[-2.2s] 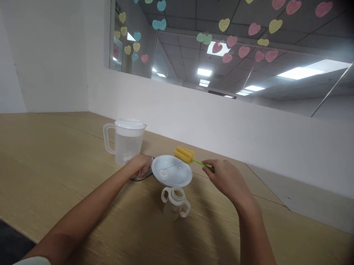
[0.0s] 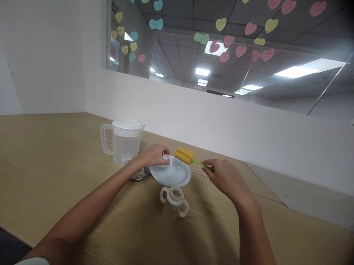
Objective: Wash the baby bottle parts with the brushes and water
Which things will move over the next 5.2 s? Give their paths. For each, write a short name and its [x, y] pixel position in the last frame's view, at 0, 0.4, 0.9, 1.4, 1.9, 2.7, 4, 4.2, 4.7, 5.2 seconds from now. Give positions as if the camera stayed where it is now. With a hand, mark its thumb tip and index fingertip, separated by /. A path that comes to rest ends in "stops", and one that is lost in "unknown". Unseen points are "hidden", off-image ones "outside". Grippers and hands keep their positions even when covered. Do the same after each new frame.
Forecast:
yellow sponge brush with green handle: [195, 161] [194, 159] [193, 164] [193, 163] [191, 163] [195, 149] stops
white bottle collar ring: [166, 158] [178, 152] [179, 157] [179, 159] [180, 151] [154, 163] [143, 168] [143, 168] [140, 172] [142, 173]
left hand: [168, 162]/[169, 157] [182, 155]/[180, 148] [181, 161]/[183, 154] [174, 162]/[185, 160] [179, 158]/[185, 148] [155, 168]/[155, 162] [144, 171]/[150, 166] [143, 172]/[149, 168] [142, 177]/[147, 172] [144, 176]/[149, 169]
right hand: [206, 167]/[203, 168] [204, 166]/[201, 169] [204, 167]/[200, 170] [203, 168]/[199, 167] [202, 167]/[195, 166] [206, 158]/[201, 156] [205, 159]/[201, 157] stops

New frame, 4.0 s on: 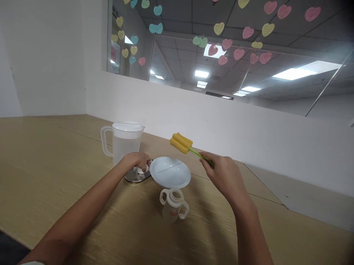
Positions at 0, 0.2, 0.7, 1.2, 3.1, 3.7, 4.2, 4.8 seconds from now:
yellow sponge brush with green handle: [193, 151] [193, 151] [192, 152] [192, 152] [185, 175] [198, 164] [206, 154] [190, 159]
clear baby bottle with white handles: [173, 206] [173, 206] [173, 206] [173, 206] [173, 206] [174, 207] [177, 164] [159, 151]
right hand: [204, 160]/[199, 158] [204, 160]/[199, 158] [204, 160]/[199, 160] [203, 161]/[198, 160] [192, 178]/[188, 176] [206, 168]/[202, 166] [217, 162]/[210, 159] [204, 168]/[193, 166]

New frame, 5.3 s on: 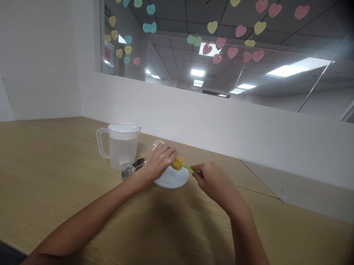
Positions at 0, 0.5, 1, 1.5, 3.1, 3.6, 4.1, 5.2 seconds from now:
yellow sponge brush with green handle: [187, 167] [178, 159] [178, 156] [178, 156] [267, 153] [271, 155] [276, 157] [209, 173]
clear baby bottle with white handles: [161, 154] [164, 155] [164, 156] [165, 156] [166, 148] [197, 184] [195, 193] [192, 197]
left hand: [171, 156]/[177, 155] [170, 158]/[175, 151] [171, 164]/[175, 151] [172, 163]/[177, 151] [174, 151]/[176, 136] [209, 201]/[205, 172] [205, 207]/[203, 179] [201, 203]/[200, 178]
right hand: [196, 173]/[192, 179] [188, 162]/[192, 172] [194, 156]/[187, 153] [188, 150]/[185, 157] [296, 145]/[273, 152] unknown

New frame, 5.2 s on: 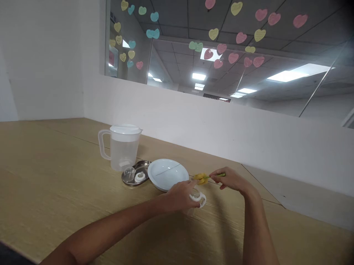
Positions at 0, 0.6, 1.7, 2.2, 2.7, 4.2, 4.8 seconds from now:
yellow sponge brush with green handle: [210, 177] [203, 189] [200, 192] [197, 187] stops
left hand: [201, 207]/[200, 181] [199, 205]/[199, 184] [153, 158]/[152, 159] unknown
right hand: [211, 178]/[209, 179] [215, 195]/[210, 196] [212, 201]/[206, 199] [218, 193]/[212, 191] [207, 173]/[205, 174] [185, 161]/[182, 161] [186, 158]/[182, 161]

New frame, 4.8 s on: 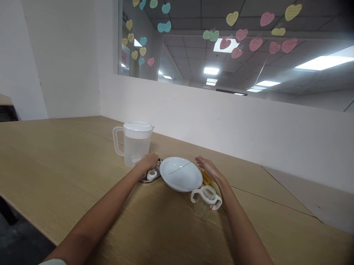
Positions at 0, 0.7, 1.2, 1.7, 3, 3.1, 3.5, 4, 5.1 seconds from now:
thin wire straw brush: [180, 168] [225, 154] [224, 153] [226, 153] [217, 151] [218, 151] [215, 152] [224, 140] [226, 139]
clear silicone nipple with straw: hidden hidden hidden hidden [196, 160] [195, 160] [200, 161] [195, 154] [193, 151]
right hand: [199, 156]/[195, 159] [249, 138]/[253, 136] [245, 138]/[247, 136] [245, 138]/[250, 140] [241, 143]/[238, 137] [244, 144]/[243, 138] [232, 145]/[229, 139] [217, 144]/[212, 139] [201, 149]/[196, 145]

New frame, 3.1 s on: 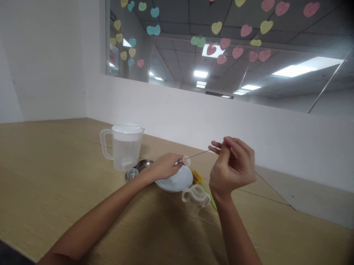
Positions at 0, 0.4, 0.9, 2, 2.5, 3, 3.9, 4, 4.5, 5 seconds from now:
thin wire straw brush: [202, 152] [200, 153] [208, 142] [211, 140] [211, 144] [209, 145] [200, 144] [202, 147] [192, 152] [185, 154]
clear silicone nipple with straw: [184, 161] [189, 162] [185, 155] [182, 153] [182, 154] [183, 154] [183, 155] [184, 158] [183, 159] [183, 156]
left hand: [184, 164]/[183, 168] [188, 164]/[188, 170] [185, 157]/[184, 164] [184, 155]/[184, 159] [183, 157]/[181, 162] [185, 157]/[182, 162] [183, 158]/[182, 164] [184, 160]/[182, 167] [184, 162]/[182, 169] [184, 158]/[182, 166]
right hand: [225, 145]/[223, 140] [215, 146]/[212, 140] [203, 146]/[198, 141] [189, 150]/[185, 147] [188, 152]/[183, 150] [191, 151]/[183, 150] [203, 143]/[201, 136] [212, 141]/[209, 134] [202, 145]/[198, 139] [195, 147]/[193, 138]

